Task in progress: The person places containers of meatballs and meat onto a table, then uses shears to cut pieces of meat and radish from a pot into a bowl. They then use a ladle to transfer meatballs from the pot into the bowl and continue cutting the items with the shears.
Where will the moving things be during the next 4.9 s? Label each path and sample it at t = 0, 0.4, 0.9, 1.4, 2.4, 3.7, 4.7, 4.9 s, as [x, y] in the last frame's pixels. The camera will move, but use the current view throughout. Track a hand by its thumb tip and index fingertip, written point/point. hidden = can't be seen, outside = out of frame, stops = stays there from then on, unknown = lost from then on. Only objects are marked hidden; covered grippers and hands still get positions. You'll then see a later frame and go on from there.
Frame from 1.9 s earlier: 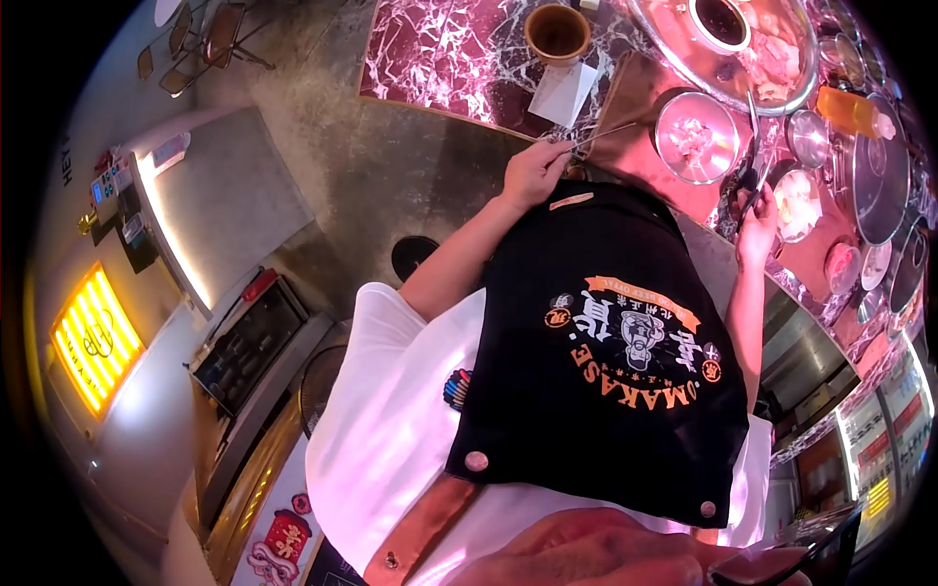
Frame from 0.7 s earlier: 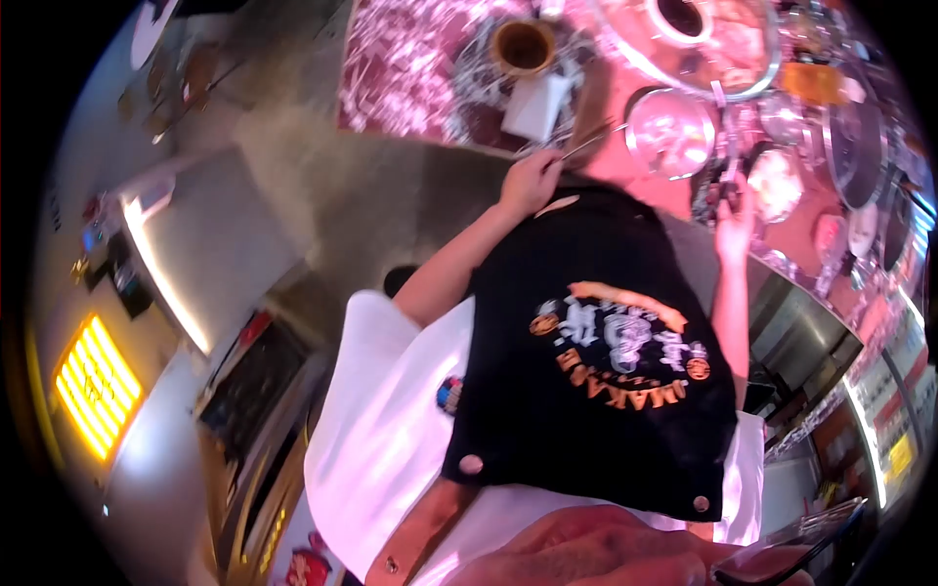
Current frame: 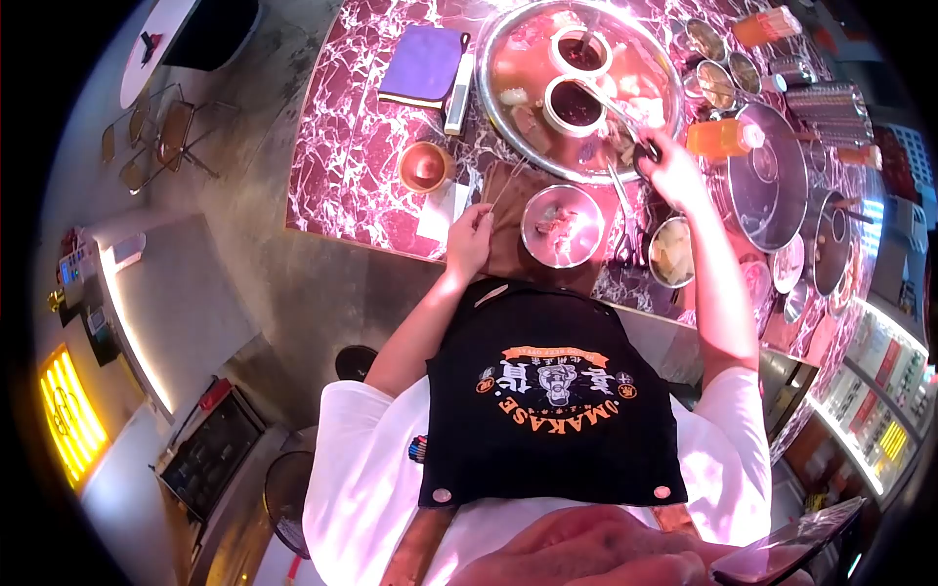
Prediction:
thin metal tongs: [498, 188] [498, 180] [499, 189] [512, 147] [544, 29] [515, 49] [511, 103] [501, 147]
black-handled metal shears: [623, 123] [590, 29] [569, 52] [558, 31] [577, 57] hidden [565, 36] [566, 76]
left hand: [490, 217]/[492, 209] [493, 212]/[492, 206] [489, 221]/[490, 215] [505, 170]/[507, 164] [525, 40]/[525, 39] [507, 65]/[508, 64] [506, 141]/[510, 142] [493, 185]/[495, 184]
right hand: [643, 161]/[644, 132] [616, 39]/[604, 26] [602, 60]/[604, 51] [571, 30]/[569, 25] [608, 77]/[593, 60] [586, 8]/[577, 10] [605, 37]/[580, 24] [612, 68]/[591, 62]

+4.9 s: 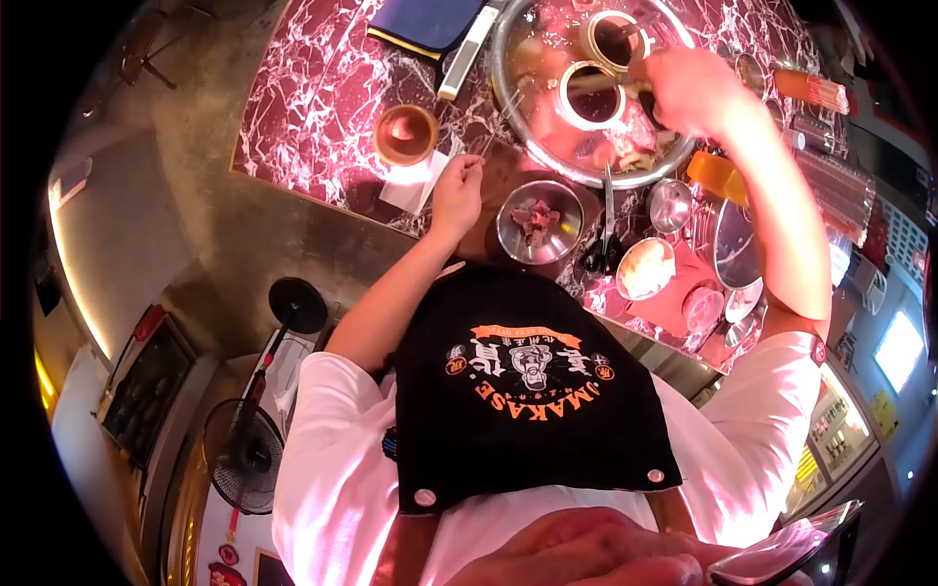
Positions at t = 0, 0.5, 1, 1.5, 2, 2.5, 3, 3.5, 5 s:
thin metal tongs: [498, 123] [490, 161] [483, 156] [477, 152] [499, 104] [499, 96] [496, 108] [494, 108] [516, 150]
black-handled metal shears: [613, 84] [596, 158] [633, 97] [583, 53] [594, 55] [604, 61] [578, 51] [586, 88] [609, 167]
right hand: [669, 99]/[646, 80] [615, 186]/[612, 162] [651, 112]/[637, 83] [615, 68]/[593, 54] [633, 80]/[609, 56] [654, 91]/[632, 53] [601, 73]/[586, 51] [597, 97]/[590, 88] [648, 212]/[641, 176]

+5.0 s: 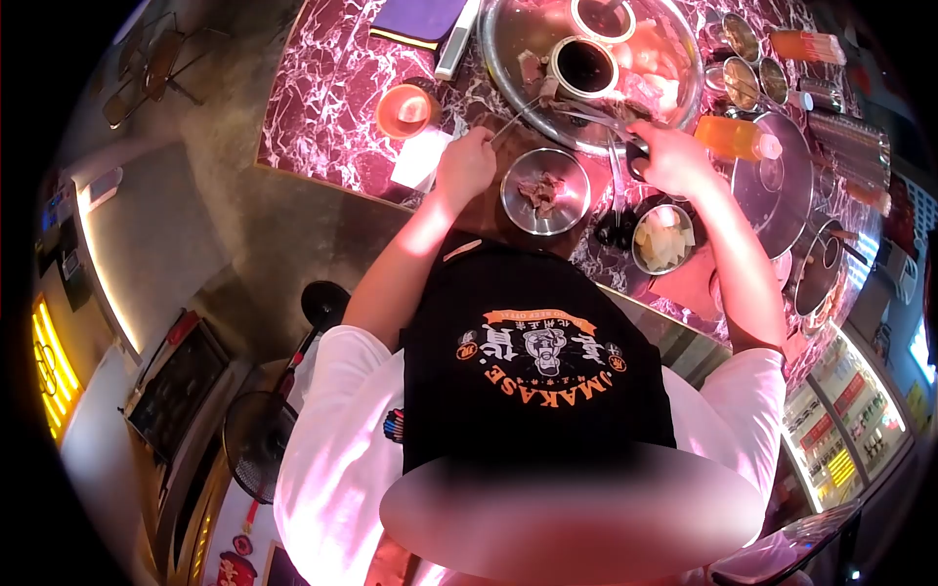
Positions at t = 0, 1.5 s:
thin metal tongs: [511, 120] [545, 116]
black-handled metal shears: [601, 123] [636, 155]
left hand: [488, 141]/[489, 137] [517, 126]/[523, 122]
right hand: [646, 163]/[635, 130] [653, 189]/[645, 161]

